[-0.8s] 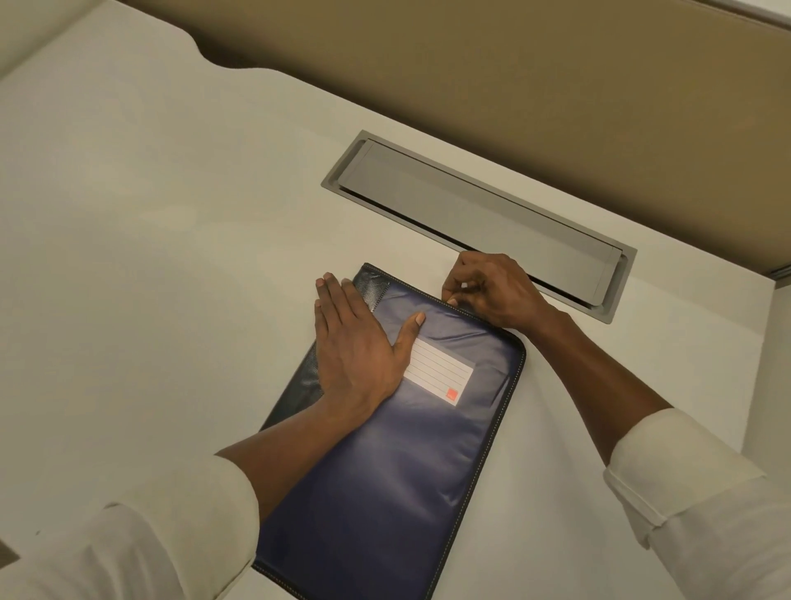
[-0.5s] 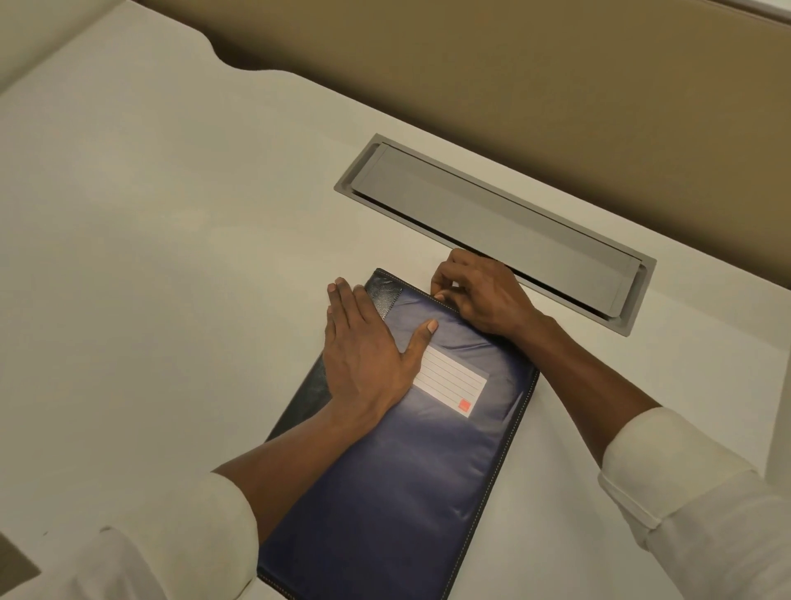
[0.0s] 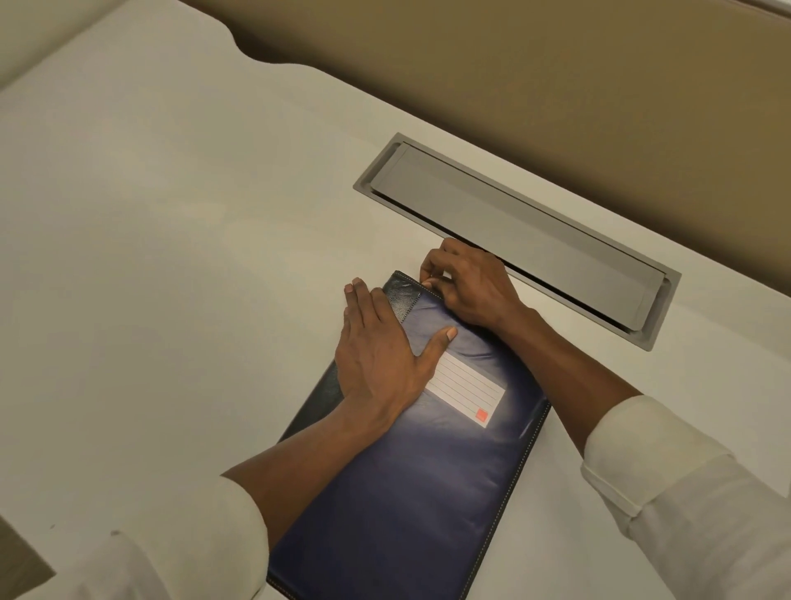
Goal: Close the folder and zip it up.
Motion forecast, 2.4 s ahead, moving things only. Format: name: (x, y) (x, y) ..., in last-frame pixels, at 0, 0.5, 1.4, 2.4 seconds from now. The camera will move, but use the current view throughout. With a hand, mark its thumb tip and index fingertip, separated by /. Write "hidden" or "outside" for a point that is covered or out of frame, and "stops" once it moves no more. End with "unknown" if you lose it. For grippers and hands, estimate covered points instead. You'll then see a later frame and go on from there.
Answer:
navy blue zip folder: (407, 450) (407, 448) (400, 459) (387, 498)
left hand: (450, 327)/(370, 282) (450, 329)/(369, 280) (432, 349)/(369, 287) (338, 535)/(324, 432)
right hand: (429, 281)/(428, 280) (408, 270)/(406, 267) (474, 401)/(491, 374) (437, 585)/(475, 524)

